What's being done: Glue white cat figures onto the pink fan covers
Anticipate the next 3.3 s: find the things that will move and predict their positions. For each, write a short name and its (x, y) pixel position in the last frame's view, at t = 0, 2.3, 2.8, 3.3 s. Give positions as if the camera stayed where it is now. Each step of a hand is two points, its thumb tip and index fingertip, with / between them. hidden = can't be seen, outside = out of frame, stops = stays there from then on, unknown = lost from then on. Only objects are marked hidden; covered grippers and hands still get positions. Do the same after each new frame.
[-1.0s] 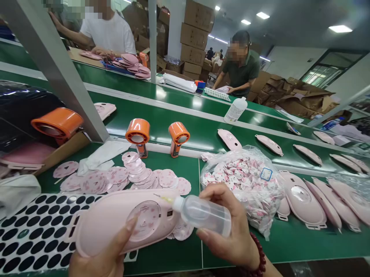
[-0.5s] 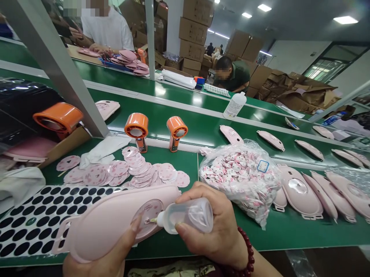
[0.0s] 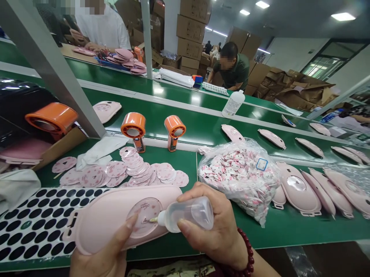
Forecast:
pink oval fan cover: (126, 219) (150, 213) (149, 218) (154, 212)
clear glue bottle: (187, 215) (185, 156) stops
left hand: (141, 221)/(129, 210) (158, 205)/(145, 196) unknown
right hand: (180, 222)/(180, 207) (161, 208)/(162, 204) (161, 227)/(157, 220) (168, 210)/(168, 191)

